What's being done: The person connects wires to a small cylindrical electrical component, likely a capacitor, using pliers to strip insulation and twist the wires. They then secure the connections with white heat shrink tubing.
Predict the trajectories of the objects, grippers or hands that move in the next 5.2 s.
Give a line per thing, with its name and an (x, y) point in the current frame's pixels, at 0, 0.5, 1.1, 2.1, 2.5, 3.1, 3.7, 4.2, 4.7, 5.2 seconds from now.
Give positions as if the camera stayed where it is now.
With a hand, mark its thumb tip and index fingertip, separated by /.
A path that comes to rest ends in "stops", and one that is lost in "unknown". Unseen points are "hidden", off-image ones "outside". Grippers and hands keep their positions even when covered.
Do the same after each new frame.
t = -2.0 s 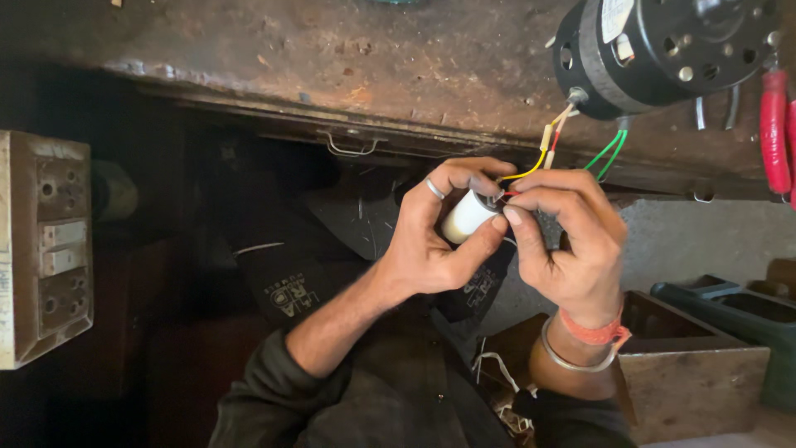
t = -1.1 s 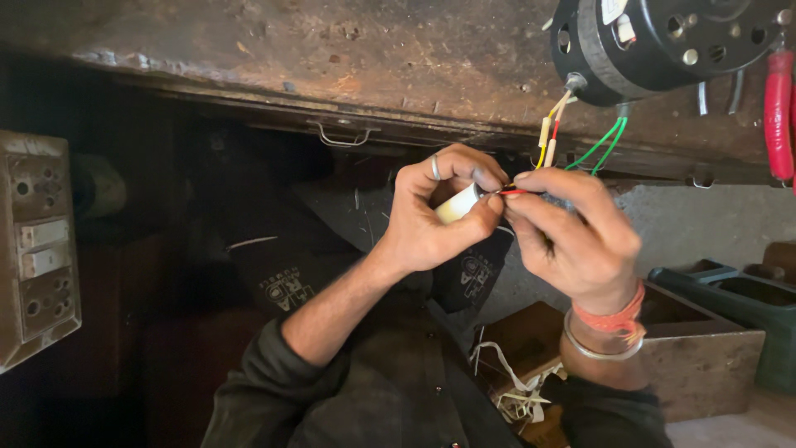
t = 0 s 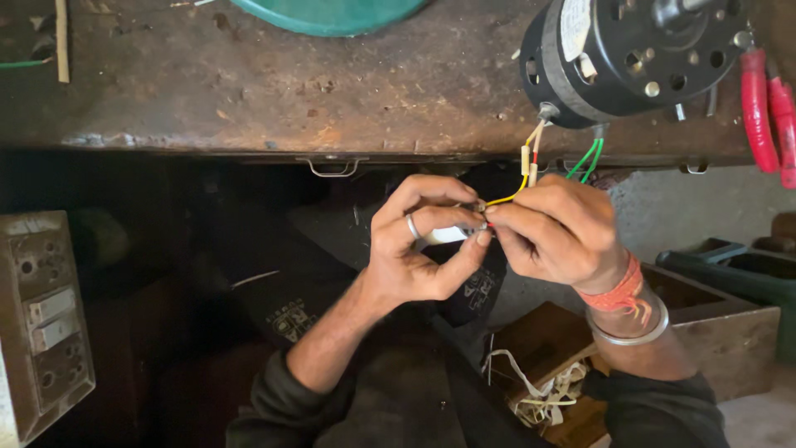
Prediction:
red wire with sleeve: (534, 174) (532, 174) (534, 166) (509, 170) (499, 182) (518, 184) (520, 182) (530, 162) (525, 148) (530, 152)
yellow wire with sleeve: (524, 183) (512, 187) (513, 183) (499, 184) (506, 184) (514, 185) (522, 177) (526, 158) (520, 162) (528, 160)
left hand: (485, 232)/(477, 217) (486, 235)/(476, 237) (495, 239)/(482, 238) (469, 242)/(475, 213) (477, 245)/(481, 214) (476, 234)/(478, 221) (473, 223)/(482, 212) (466, 213)/(479, 199) (470, 208)/(481, 198) (477, 206)/(480, 207)
right hand: (497, 207)/(496, 204) (495, 221)/(506, 208) (508, 221)/(495, 198) (498, 224)/(502, 212) (501, 226)/(499, 226) (497, 217)/(493, 225) (512, 211)/(520, 205) (490, 199)/(498, 192) (491, 210)/(491, 201) (499, 203)/(508, 196)

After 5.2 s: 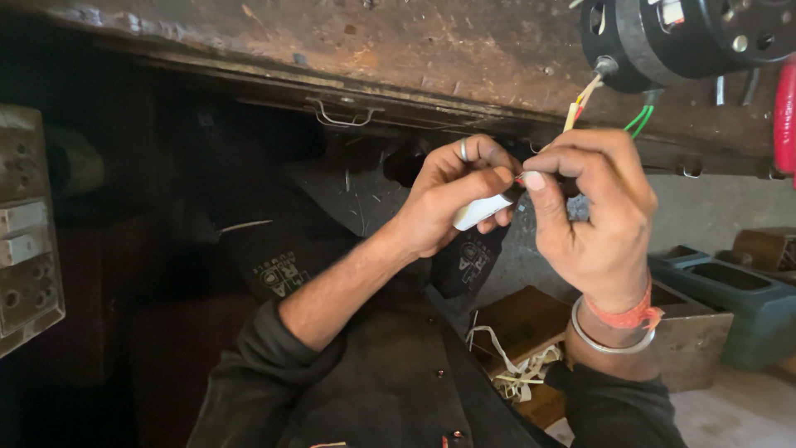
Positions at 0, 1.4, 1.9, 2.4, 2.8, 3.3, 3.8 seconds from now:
white cylindrical capacitor: (483, 208) (492, 199) (489, 197) (494, 204) (483, 199) (481, 190) (490, 187)
red wire with sleeve: (577, 115) (582, 130) (576, 127) (579, 129) (577, 135) (576, 128) (574, 121)
yellow wire with sleeve: (568, 124) (574, 142) (569, 142) (574, 141) (569, 140) (569, 127) (566, 137)
left hand: (503, 173)/(505, 175) (516, 192)/(525, 178) (512, 184)/(522, 169) (530, 192)/(527, 172) (520, 192)/(518, 170) (523, 185)/(520, 170) (526, 187)/(529, 159)
right hand: (532, 170)/(544, 163) (554, 194)/(558, 167) (547, 180)/(551, 172) (557, 180)/(563, 167) (551, 177)/(553, 164) (545, 169)/(560, 160) (546, 164)/(566, 158)

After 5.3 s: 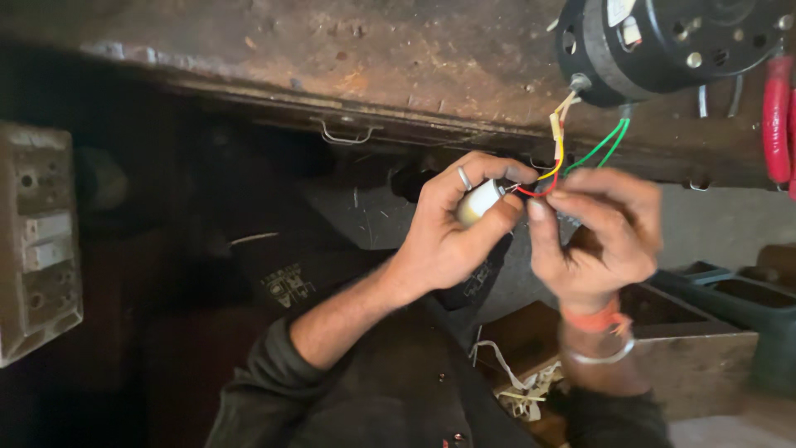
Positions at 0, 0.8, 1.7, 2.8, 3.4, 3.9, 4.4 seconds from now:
white cylindrical capacitor: (481, 200) (497, 189) (476, 203) (492, 221) (519, 231) (518, 234) (521, 224)
red wire with sleeve: (555, 172) (539, 148) (542, 154) (540, 180) (539, 163) (544, 160) (530, 138)
yellow wire with sleeve: (560, 157) (564, 135) (553, 150) (536, 175) (536, 160) (536, 156) (553, 152)
left hand: (513, 204)/(522, 184) (505, 215)/(531, 166) (506, 202)/(504, 192) (512, 209)/(515, 191) (506, 211)/(517, 199) (526, 205)/(525, 183) (529, 189)/(525, 169)
right hand: (535, 197)/(556, 191) (520, 202)/(524, 191) (512, 210)/(525, 196) (544, 152)/(554, 145) (522, 225)/(547, 199) (526, 220)/(554, 194) (535, 218)/(559, 197)

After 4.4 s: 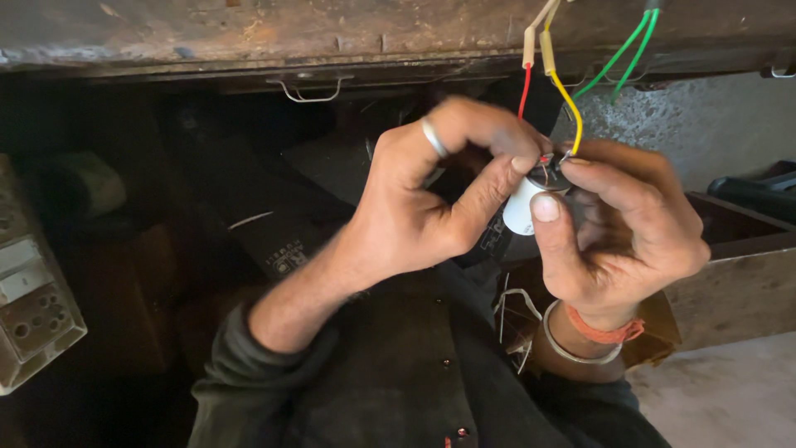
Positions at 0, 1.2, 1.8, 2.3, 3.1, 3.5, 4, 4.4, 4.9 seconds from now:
white cylindrical capacitor: (531, 203) (539, 188) (541, 158) (535, 169) (542, 151) (543, 137) (548, 145) (560, 147) (565, 155)
red wire with sleeve: (525, 95) (507, 100) (505, 114) (511, 121) (493, 117) (486, 115) (496, 124) (511, 129) (503, 131)
yellow wire with sleeve: (570, 103) (564, 103) (548, 107) (552, 117) (551, 104) (538, 102) (545, 112) (559, 116) (561, 121)
left hand: (528, 166)/(519, 139) (527, 173)/(528, 155) (523, 169)/(515, 174) (521, 171)/(509, 183) (509, 165)/(511, 153) (521, 167)/(520, 154) (527, 177)/(525, 166) (538, 178)/(536, 166) (538, 180)/(539, 172)
right hand: (549, 194)/(581, 163) (548, 176)/(561, 153) (547, 166)/(545, 159) (545, 169)/(558, 163) (558, 152)/(560, 145) (547, 148)/(557, 151) (551, 158)/(564, 158) (564, 159)/(581, 156) (574, 183)/(584, 168)

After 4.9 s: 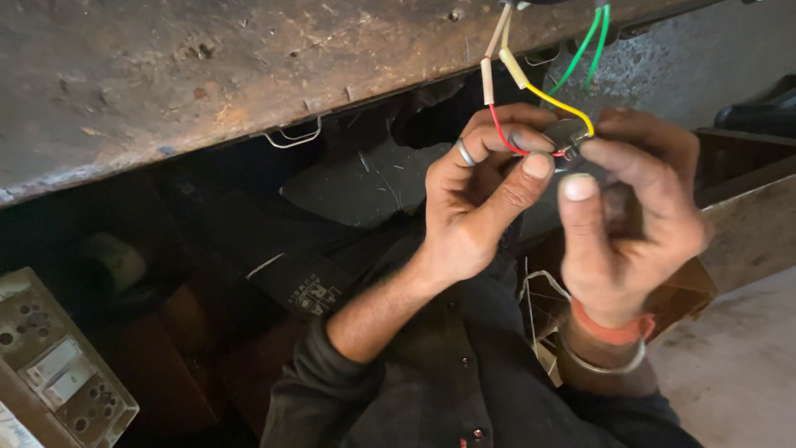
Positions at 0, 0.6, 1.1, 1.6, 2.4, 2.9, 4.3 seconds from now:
white cylindrical capacitor: (565, 139) (563, 130) (566, 121) (557, 120) (584, 118) (600, 142) (591, 177)
red wire with sleeve: (496, 122) (495, 114) (497, 108) (492, 105) (523, 102) (528, 107) (556, 133)
yellow wire with sleeve: (557, 103) (552, 93) (562, 84) (554, 85) (585, 81) (597, 88) (580, 112)
left hand: (539, 169)/(539, 161) (540, 167)/(533, 165) (539, 160)/(532, 162) (531, 159)/(524, 158) (559, 159)/(553, 150) (567, 168)/(562, 163) (564, 184)/(576, 167)
right hand: (575, 172)/(586, 152) (563, 145)/(580, 141) (561, 152)/(581, 140) (560, 150)/(574, 138) (581, 147)/(595, 137) (585, 167)/(623, 145) (579, 196)/(629, 156)

